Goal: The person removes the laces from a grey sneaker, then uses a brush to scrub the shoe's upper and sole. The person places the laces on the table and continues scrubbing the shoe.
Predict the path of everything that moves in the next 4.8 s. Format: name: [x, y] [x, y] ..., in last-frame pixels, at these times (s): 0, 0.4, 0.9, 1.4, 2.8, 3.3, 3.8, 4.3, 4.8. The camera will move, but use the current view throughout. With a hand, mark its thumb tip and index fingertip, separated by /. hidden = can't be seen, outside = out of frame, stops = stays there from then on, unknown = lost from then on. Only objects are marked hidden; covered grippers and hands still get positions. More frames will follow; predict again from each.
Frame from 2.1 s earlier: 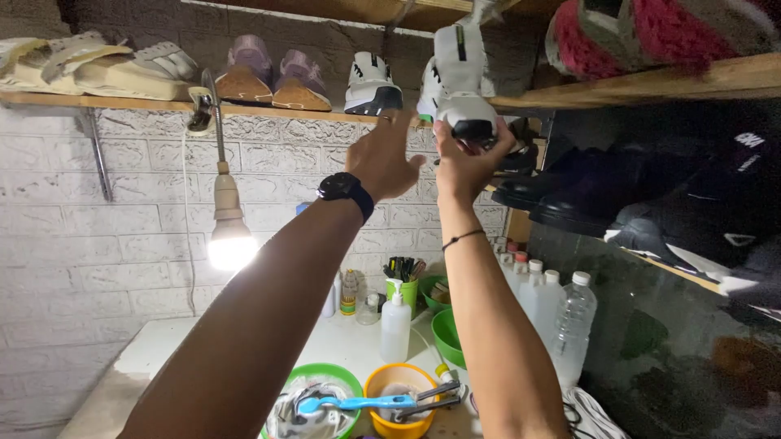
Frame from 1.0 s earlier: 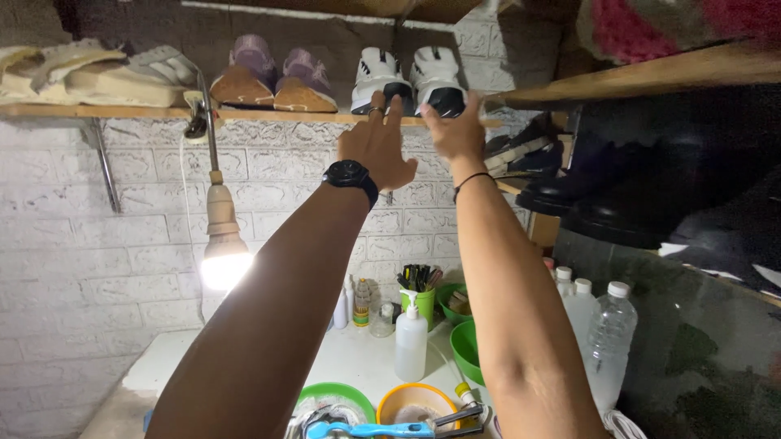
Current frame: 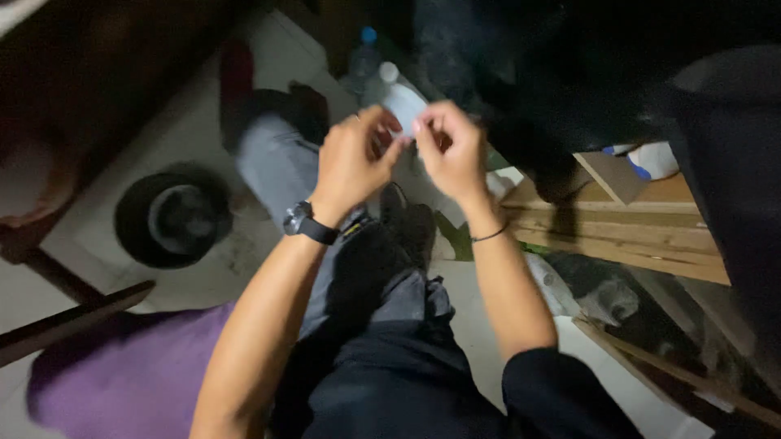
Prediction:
grey sneaker: [412, 229] [419, 215] [445, 179] [242, 178] [159, 257] [94, 278] [134, 250] [116, 264] [151, 247]
grey shoelace: hidden hidden hidden [244, 211] [158, 266] [99, 319] [125, 299] [141, 300] [151, 270]
left hand: [404, 145]/[396, 134] [420, 175]/[411, 173] [424, 175]/[414, 184] [248, 282]/[213, 266] [165, 281]/[185, 288] [107, 316]/[114, 324] [131, 305]/[145, 280] [117, 304]/[129, 281] [160, 281]/[164, 277]
right hand: [418, 121]/[418, 122] [400, 218]/[432, 206] [438, 173]/[486, 134] [256, 155]/[343, 80] [140, 328]/[143, 307] [110, 386]/[139, 383] [141, 380]/[165, 347] [183, 354]/[208, 337] [185, 342]/[180, 337]

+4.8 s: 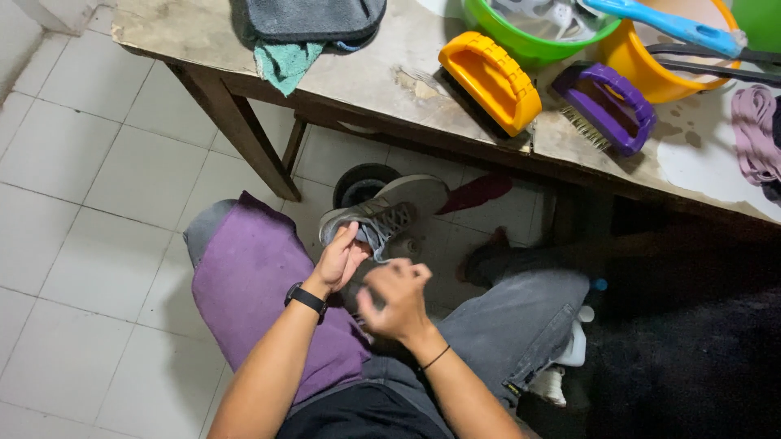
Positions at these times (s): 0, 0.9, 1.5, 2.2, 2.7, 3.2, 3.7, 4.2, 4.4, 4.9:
grey shoelace: [383, 228] [394, 243] [391, 236] [390, 242] [393, 243] [393, 246] [391, 242] [387, 234] [396, 240] [389, 224]
left hand: [356, 227]/[360, 228] [371, 260]/[365, 254] [372, 257]/[370, 243] [379, 244]/[365, 267] [374, 245]/[369, 264] [363, 233]/[367, 241] [368, 250]/[368, 221] [371, 231]/[359, 204] [378, 237]/[375, 216] [379, 249]/[363, 211]
right hand: [363, 290]/[365, 284] [426, 232]/[413, 234] [407, 248]/[412, 240] [388, 255]/[397, 246] [396, 250]/[394, 256] [403, 255]/[396, 261] [427, 242]/[420, 271] [430, 239]/[434, 254] [410, 247]/[410, 263] [389, 256]/[388, 253]

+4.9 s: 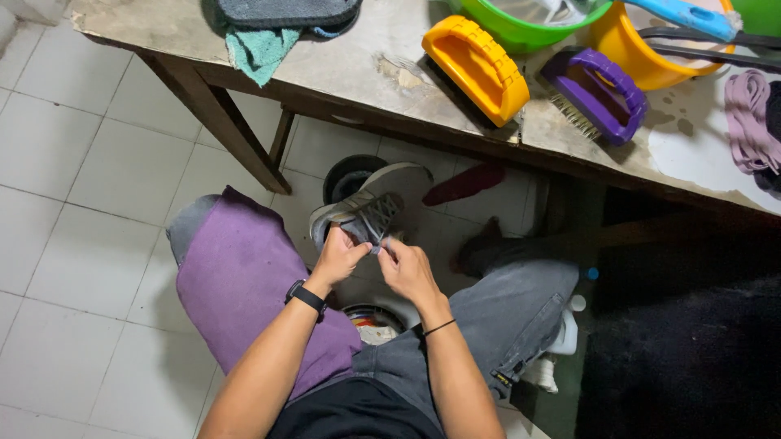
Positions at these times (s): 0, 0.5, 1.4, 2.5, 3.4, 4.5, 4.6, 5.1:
grey sneaker: [370, 205] [372, 214] [369, 203] [356, 202] [372, 214] [382, 231] [380, 230] [366, 233]
grey shoelace: [381, 219] [383, 226] [371, 233] [362, 244] [384, 228] [401, 249] [397, 251] [393, 249]
left hand: [372, 245]/[354, 207] [381, 242]/[373, 221] [356, 210]/[350, 201] [343, 211]/[335, 194] [382, 243]/[374, 219] [372, 267]/[369, 260] [370, 268]/[368, 257] [365, 270]/[363, 236]
right hand: [381, 253]/[380, 250] [388, 235]/[391, 232] [354, 270]/[370, 239] [345, 304]/[364, 309] [378, 235]/[386, 231] [421, 230]/[417, 237] [437, 228]/[434, 255] [447, 208]/[440, 218]

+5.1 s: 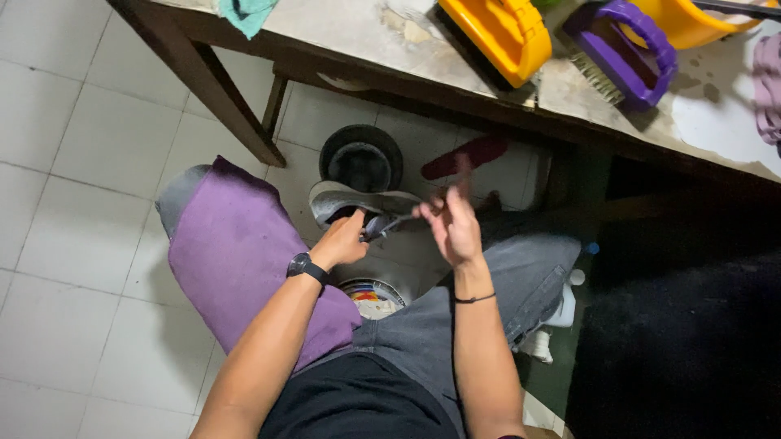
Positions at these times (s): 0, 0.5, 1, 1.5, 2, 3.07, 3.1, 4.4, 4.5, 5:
grey sneaker: [364, 207] [372, 219] [372, 191] [374, 195] [352, 176] [350, 174] [349, 175] [363, 192] [365, 191] [368, 186]
grey shoelace: [393, 223] [398, 227] [382, 197] [386, 204] [358, 220] [350, 223] [348, 226] [373, 199] [373, 202] [388, 195]
left hand: [363, 245]/[360, 210] [383, 244]/[371, 213] [367, 203]/[353, 175] [378, 223]/[356, 187] [338, 192]/[327, 169] [330, 170]/[326, 165] [327, 168]/[322, 163] [362, 195]/[355, 194] [360, 196]/[349, 192] [376, 212]/[359, 187]
right hand: [451, 181]/[443, 191] [432, 189]/[446, 170] [378, 219]/[380, 219] [385, 233]/[396, 238] [349, 297]/[360, 254] [324, 323]/[335, 289] [316, 340]/[319, 287] [363, 218]/[367, 227] [361, 230]/[368, 237] [382, 208]/[385, 206]

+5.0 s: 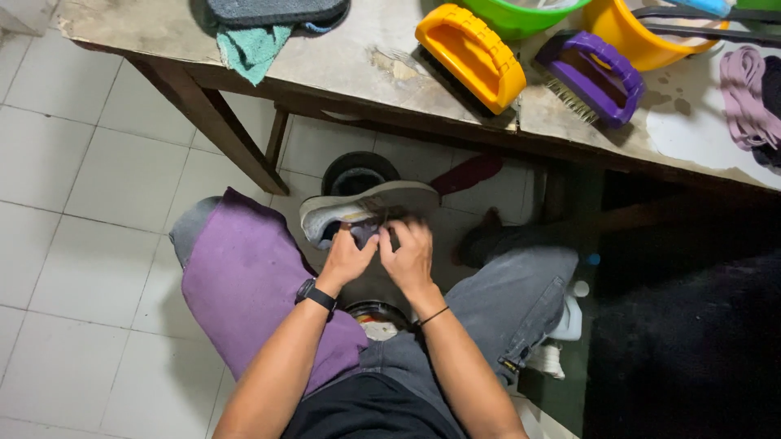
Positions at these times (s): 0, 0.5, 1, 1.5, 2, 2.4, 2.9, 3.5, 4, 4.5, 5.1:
grey sneaker: [369, 210] [358, 214] [355, 234] [368, 215] [364, 216] [353, 205] [340, 202] [355, 209] [358, 215] stops
grey shoelace: [388, 217] [395, 230] [420, 244] [388, 222] [391, 222] [366, 222] [358, 248] [372, 227] [381, 223] [386, 220] [389, 242]
left hand: [377, 234]/[360, 211] [363, 241]/[357, 227] [363, 265]/[366, 257] [374, 229]/[361, 235] [380, 234]/[365, 245] [349, 200]/[334, 194] [333, 189]/[313, 180] [356, 215]/[336, 207] [370, 222]/[356, 214] [372, 233]/[358, 216] [370, 242]/[359, 221]
right hand: [382, 230]/[385, 228] [410, 225]/[424, 248] [464, 209]/[462, 233] [383, 230]/[394, 230] [390, 229]/[395, 230] [350, 268]/[362, 262] [338, 315]/[362, 322] [373, 247]/[377, 248] [373, 237]/[375, 240] [386, 233]/[391, 227] [412, 219]/[397, 249]

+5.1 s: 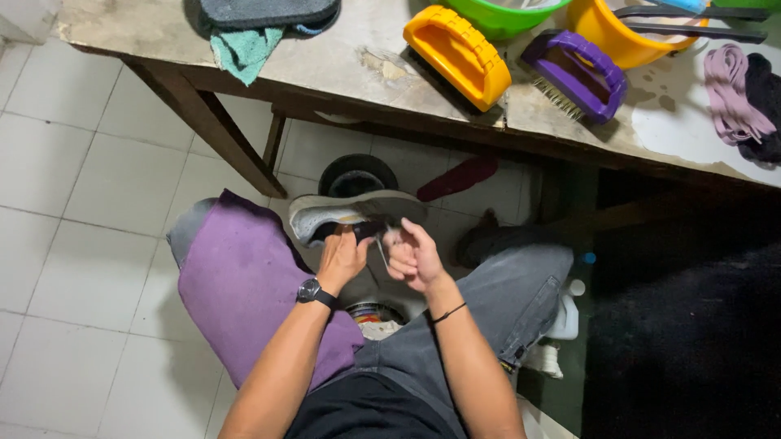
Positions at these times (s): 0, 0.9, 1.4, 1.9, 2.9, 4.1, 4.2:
grey sneaker: [356, 216] [353, 226] [352, 219] [326, 215] [334, 217] [356, 221] [357, 220]
grey shoelace: [383, 241] [405, 251] [378, 227] [406, 229] [487, 239] [402, 233] [402, 234]
left hand: [365, 242]/[354, 221] [368, 252]/[343, 217] [366, 245]/[344, 218] [350, 235]/[330, 223] [353, 240]/[335, 220] [374, 254]/[360, 235] [373, 258]/[360, 239]
right hand: [406, 218]/[390, 247] [427, 219]/[437, 209] [371, 234]/[382, 230] [429, 228]/[434, 236] [645, 238]/[621, 237] [396, 232]/[406, 224] [395, 235]/[405, 225]

